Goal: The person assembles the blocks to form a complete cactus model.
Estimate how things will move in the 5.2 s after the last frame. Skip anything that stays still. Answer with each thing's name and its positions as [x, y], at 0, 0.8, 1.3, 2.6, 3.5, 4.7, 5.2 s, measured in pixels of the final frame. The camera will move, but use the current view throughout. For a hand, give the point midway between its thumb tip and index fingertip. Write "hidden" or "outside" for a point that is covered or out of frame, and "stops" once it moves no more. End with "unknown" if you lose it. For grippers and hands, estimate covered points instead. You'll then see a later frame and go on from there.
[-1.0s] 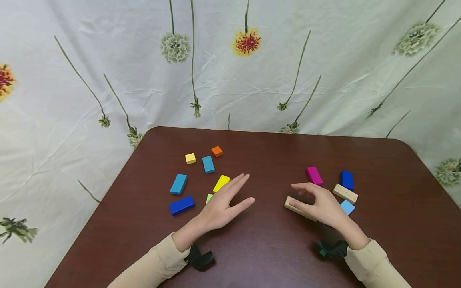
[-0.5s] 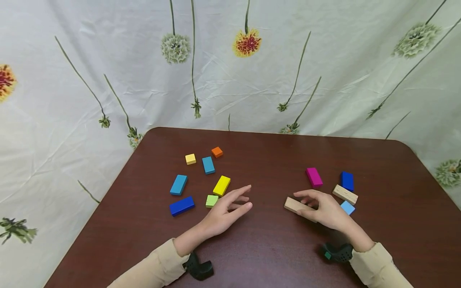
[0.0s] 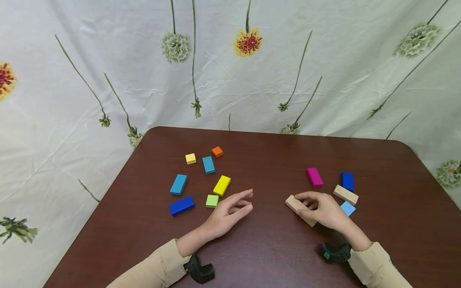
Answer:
long natural wood block: [300, 210] [282, 216] [273, 220] [265, 223] [262, 234] stops
left hand: [242, 199] [245, 205] [250, 213] [253, 227] [250, 244] [251, 244] unknown
right hand: [287, 204] [270, 206] [260, 209] [256, 221] [256, 241] [291, 199] [324, 182]

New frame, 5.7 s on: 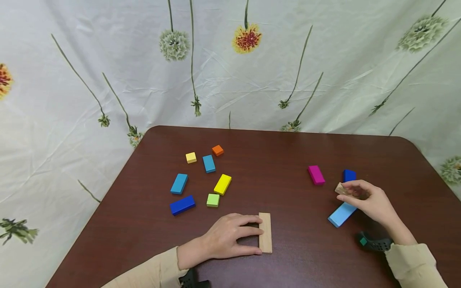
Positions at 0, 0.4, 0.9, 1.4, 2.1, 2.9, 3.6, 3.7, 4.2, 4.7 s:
long light blue block: [343, 213] [343, 213] [343, 213] [340, 215] [336, 213] [318, 194] [285, 190] [282, 189] [277, 187] [275, 188]
right hand: [332, 191] [336, 198] [336, 205] [335, 209] [332, 212] [310, 196] [278, 192] [275, 191] [267, 189] [263, 190]

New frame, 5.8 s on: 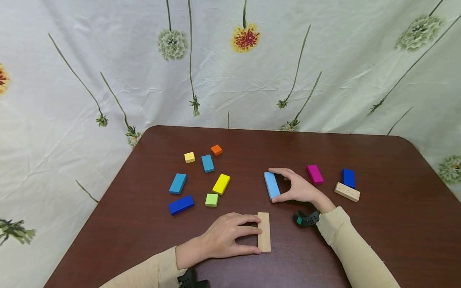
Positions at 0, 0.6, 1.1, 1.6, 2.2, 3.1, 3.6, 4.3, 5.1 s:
long light blue block: [272, 186] [264, 194] [264, 196] stops
right hand: [261, 185] [254, 192] [252, 196] [252, 195] [254, 196] stops

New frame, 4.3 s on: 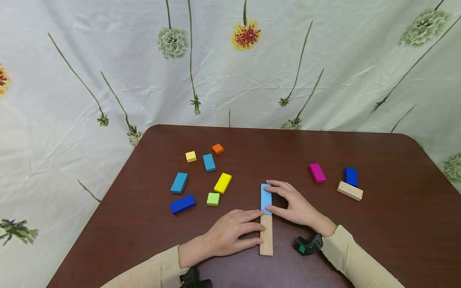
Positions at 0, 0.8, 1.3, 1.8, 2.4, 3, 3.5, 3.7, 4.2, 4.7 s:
magenta block: [317, 173] [317, 173] [317, 173] [318, 173] [313, 173] [290, 185] [284, 193] stops

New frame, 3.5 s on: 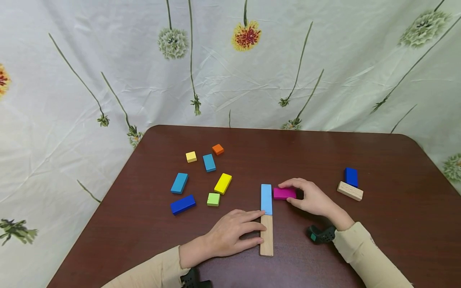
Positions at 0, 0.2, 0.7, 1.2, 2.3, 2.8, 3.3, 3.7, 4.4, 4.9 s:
right hand: [274, 193] [273, 194] [272, 194] [281, 186] [340, 165] [344, 171] stops

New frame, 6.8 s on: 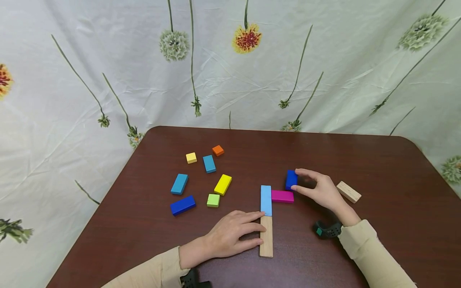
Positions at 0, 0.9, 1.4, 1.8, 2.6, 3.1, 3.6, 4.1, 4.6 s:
right hand: [284, 179] [281, 181] [281, 181] [286, 178] [326, 167] [338, 174] [341, 184] [338, 185] [336, 184]

